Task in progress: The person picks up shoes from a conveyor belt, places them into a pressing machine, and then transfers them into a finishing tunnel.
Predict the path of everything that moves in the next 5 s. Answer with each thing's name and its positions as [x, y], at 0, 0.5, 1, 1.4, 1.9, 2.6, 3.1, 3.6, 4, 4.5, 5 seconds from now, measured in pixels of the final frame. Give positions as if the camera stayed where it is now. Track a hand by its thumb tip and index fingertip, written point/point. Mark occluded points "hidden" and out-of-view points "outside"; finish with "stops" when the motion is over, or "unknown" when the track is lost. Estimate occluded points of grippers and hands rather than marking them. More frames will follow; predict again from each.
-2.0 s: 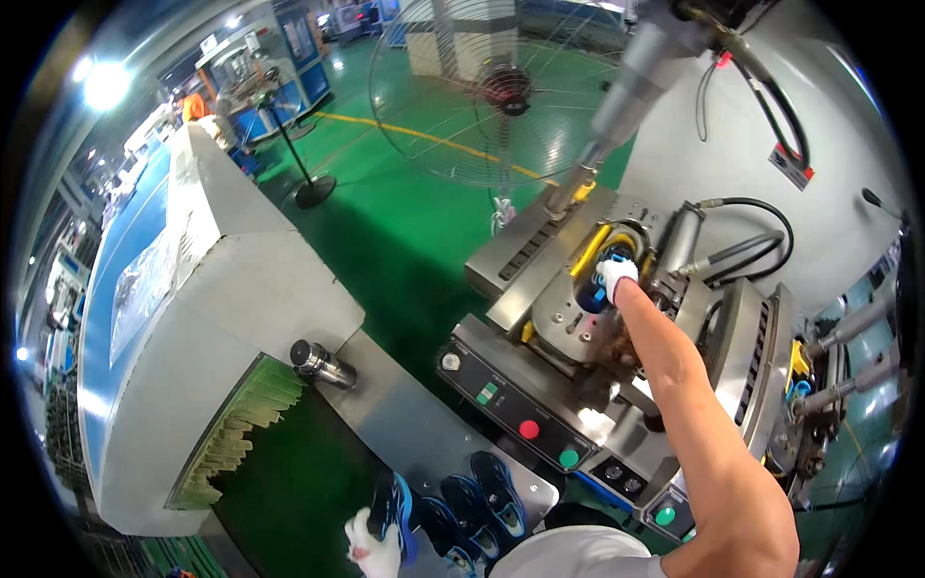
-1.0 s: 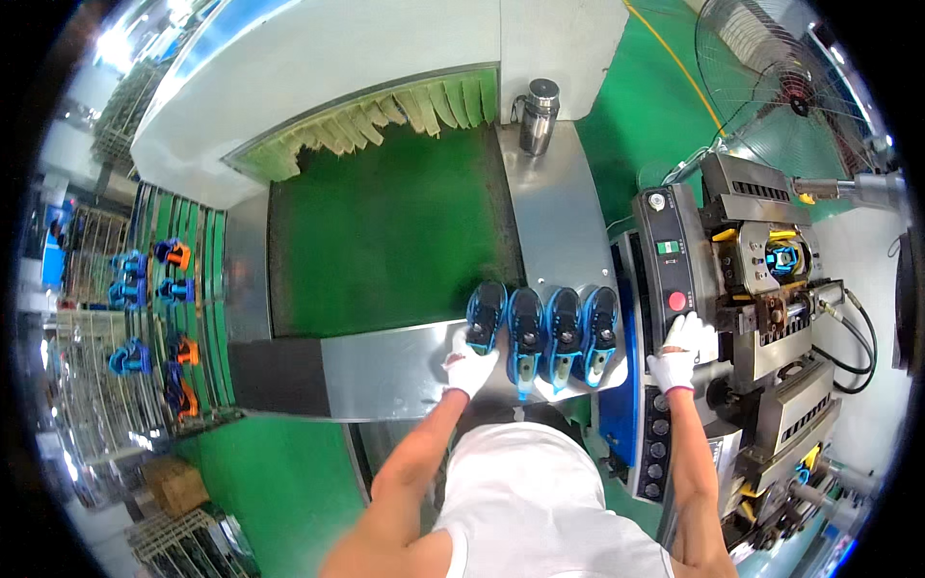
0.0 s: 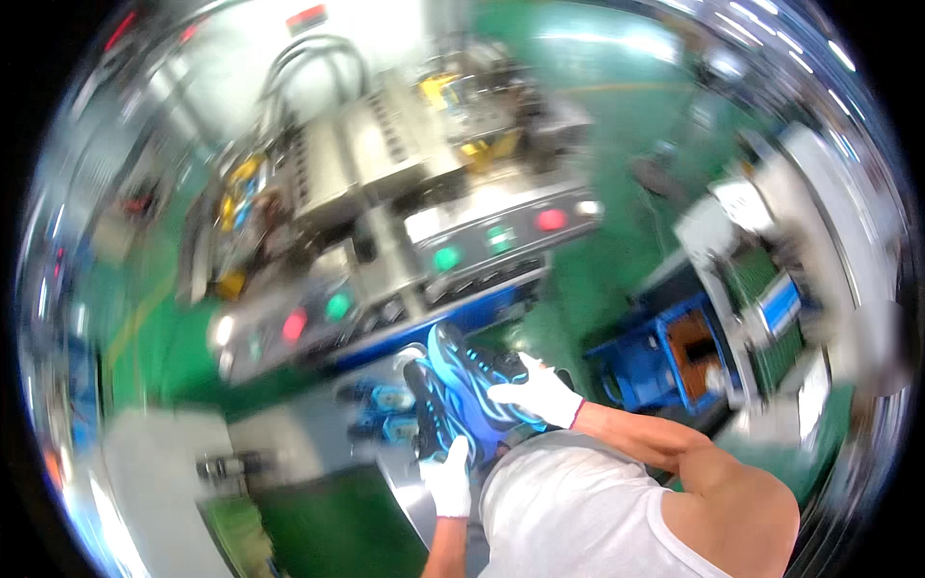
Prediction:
black and blue sneaker: [441, 412] [732, 283] [779, 244] hidden hidden hidden hidden [783, 247] stops
black and blue sneaker: [480, 379] [812, 321] [836, 268] [819, 243] [819, 243] [819, 243] [819, 243] [819, 243] hidden hidden hidden
black and blue sneaker: [460, 104] [460, 104] [460, 104] [460, 104] [460, 104] [460, 104] [460, 104] [460, 104] [460, 104] [458, 125] [413, 291]
black and blue sneaker: hidden hidden hidden hidden outside outside [372, 562] [447, 356] [570, 210] [573, 231] [458, 138]
left hand: [464, 441]/[454, 448] [708, 315]/[696, 299] [770, 269]/[763, 241] [501, 380]/[490, 381] [399, 551]/[385, 556] outside [375, 566]/[371, 567] [413, 327]/[375, 290] [462, 153]/[443, 140] [446, 131]/[430, 132] [403, 355]/[381, 345]
right hand: [493, 395]/[512, 359] [758, 360]/[762, 363] [798, 310]/[811, 321] [620, 310]/[614, 295] [505, 374]/[493, 355] [525, 347]/[525, 333] [438, 459]/[426, 439] [459, 362]/[460, 340] [582, 239]/[585, 246] [592, 281]/[585, 261] [454, 126]/[466, 128]

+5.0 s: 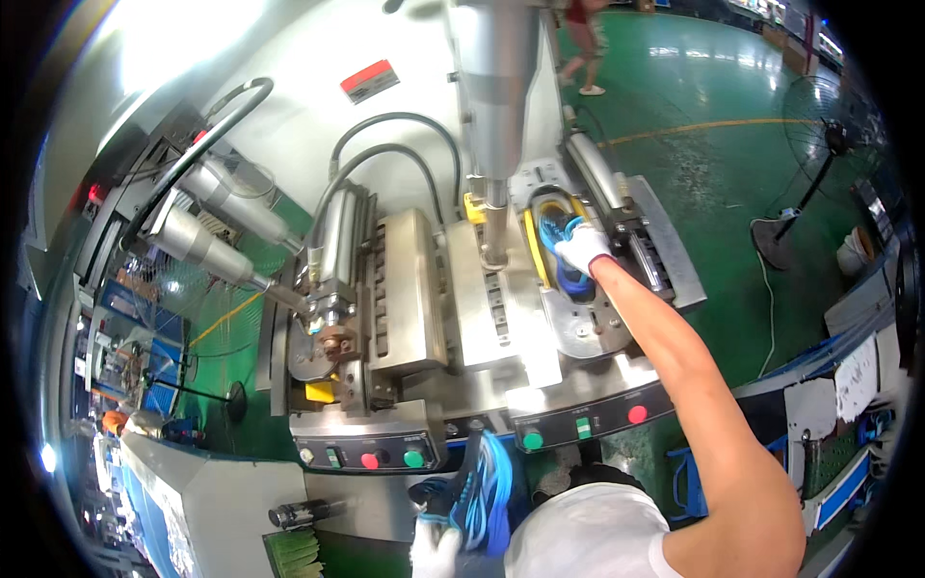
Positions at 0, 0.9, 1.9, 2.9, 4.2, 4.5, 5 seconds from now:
black and blue sneaker: hidden hidden hidden [301, 352] [288, 476] outside [436, 574]
black and blue sneaker: [477, 491] [444, 545] stops
black and blue sneaker: [567, 253] [561, 232] stops
black and blue sneaker: outside outside [331, 576] [435, 508] [289, 367] [355, 311] [356, 311]
left hand: [459, 530]/[444, 509] [476, 543]/[453, 548] [342, 571]/[334, 575] [315, 473]/[320, 465] [322, 494]/[300, 489] outside [478, 577]/outside
right hand: [562, 243]/[577, 240] [545, 434]/[520, 402] [595, 502]/[601, 477] [492, 508]/[477, 479] [327, 345]/[329, 338] [363, 303]/[366, 297] [362, 300]/[372, 289]

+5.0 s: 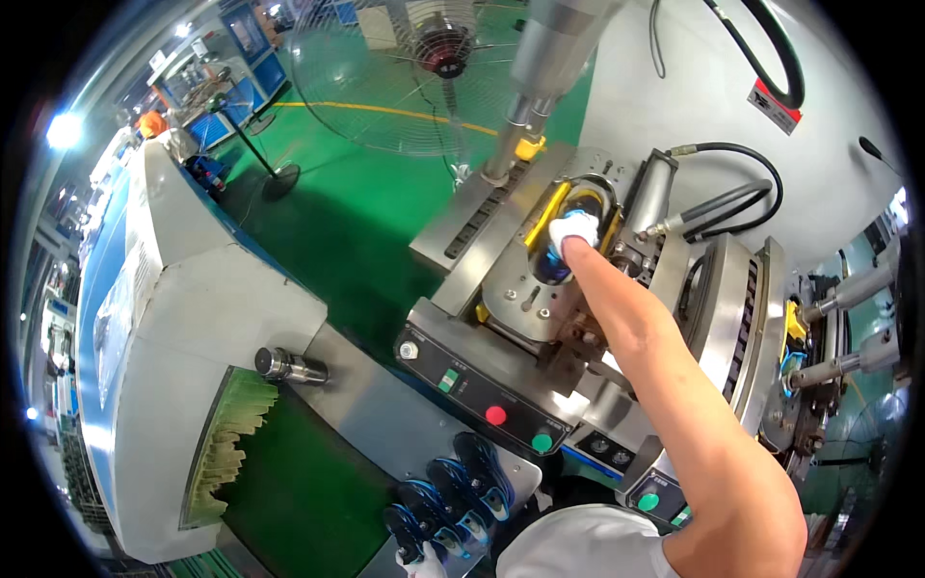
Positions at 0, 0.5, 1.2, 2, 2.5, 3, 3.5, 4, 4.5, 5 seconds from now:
black and blue sneaker: [406, 532] [401, 533] [362, 557] outside hidden hidden hidden hidden hidden hidden
black and blue sneaker: [431, 514] [431, 514] [419, 501] outside hidden hidden hidden hidden hidden hidden
left hand: [429, 550]/[401, 554] [434, 539]/[406, 540] [380, 562]/[366, 552] outside outside outside/[597, 566] [356, 532]/[349, 527] [237, 461]/[232, 460] [244, 424]/[238, 428] [312, 399]/[297, 384]
right hand: [562, 226]/[574, 225] [512, 410]/[524, 352] [428, 524]/[443, 496] outside unknown

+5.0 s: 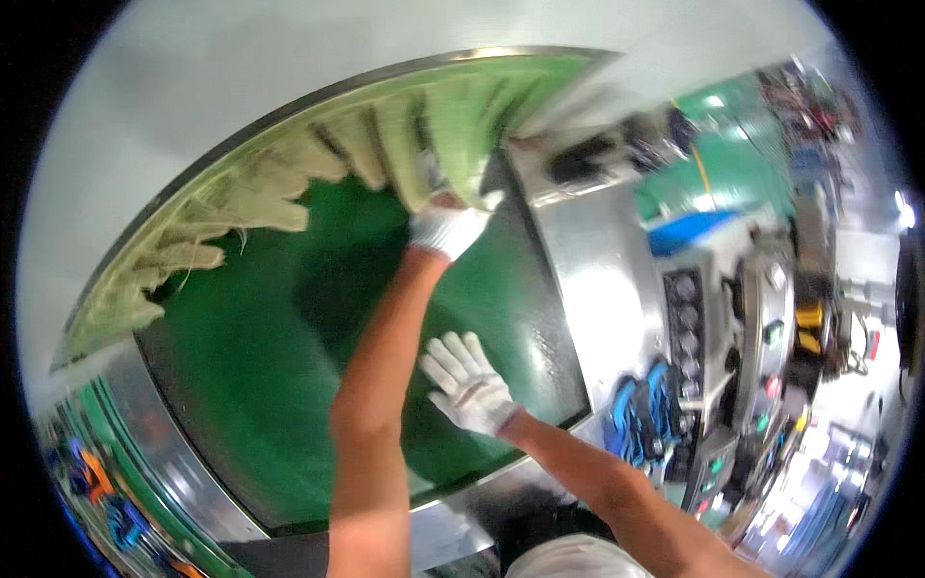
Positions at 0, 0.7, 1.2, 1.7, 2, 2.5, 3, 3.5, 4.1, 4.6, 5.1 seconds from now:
black and blue sneaker: [790, 448] [790, 448] [790, 448] [766, 426] [790, 466] [622, 511] [590, 444] [582, 446] [579, 435] [613, 459] [613, 459]
black and blue sneaker: [829, 308] [829, 308] [829, 308] [829, 308] [829, 308] [829, 308] [829, 308] [829, 308] [829, 308] [829, 308] [799, 280]
black and blue sneaker: [665, 405] [665, 405] [665, 405] [665, 405] [665, 405] [665, 405] [652, 386] [632, 386] [646, 396] [659, 413] [659, 413]
left hand: [495, 192]/[478, 153] [593, 456]/[589, 430] [773, 464]/[780, 448] [768, 422]/[773, 404] [782, 461]/[792, 438] [607, 510]/[586, 510] [594, 450]/[574, 430] [590, 458]/[569, 424] [583, 451]/[557, 409] [791, 364]/[799, 341] [784, 280]/[797, 252]
right hand: [438, 399]/[428, 358] [679, 502]/[674, 488] [709, 515]/[711, 505] [693, 537]/[696, 528] [720, 513]/[725, 502] [693, 483]/[693, 466] [627, 409]/[651, 381] [611, 414]/[622, 392] [627, 427]/[640, 398] [737, 482]/[735, 456] [754, 493]/[759, 469]

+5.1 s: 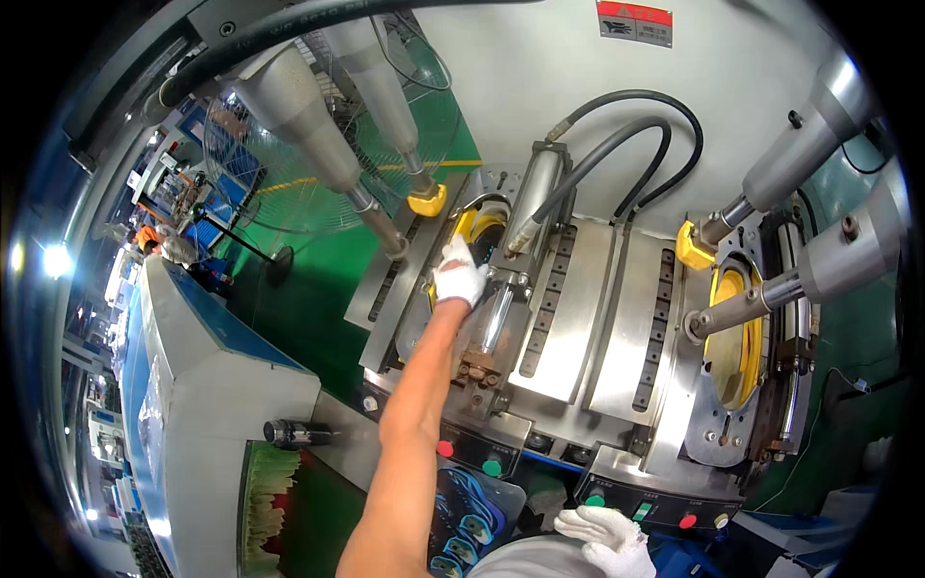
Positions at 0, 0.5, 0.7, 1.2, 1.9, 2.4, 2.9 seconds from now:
black and blue sneaker: [447, 561] [447, 561] [447, 561] [433, 533] outside hidden hidden
black and blue sneaker: [477, 253] [354, 423] [351, 548] outside outside hidden hidden
left hand: [487, 264]/[456, 234] [370, 433]/[327, 406] [375, 549]/[347, 545] outside outside/[498, 565] outside unknown
right hand: [580, 546]/[576, 510] [509, 510]/[506, 481] [475, 532]/[471, 505] [443, 548]/[439, 521] outside unknown

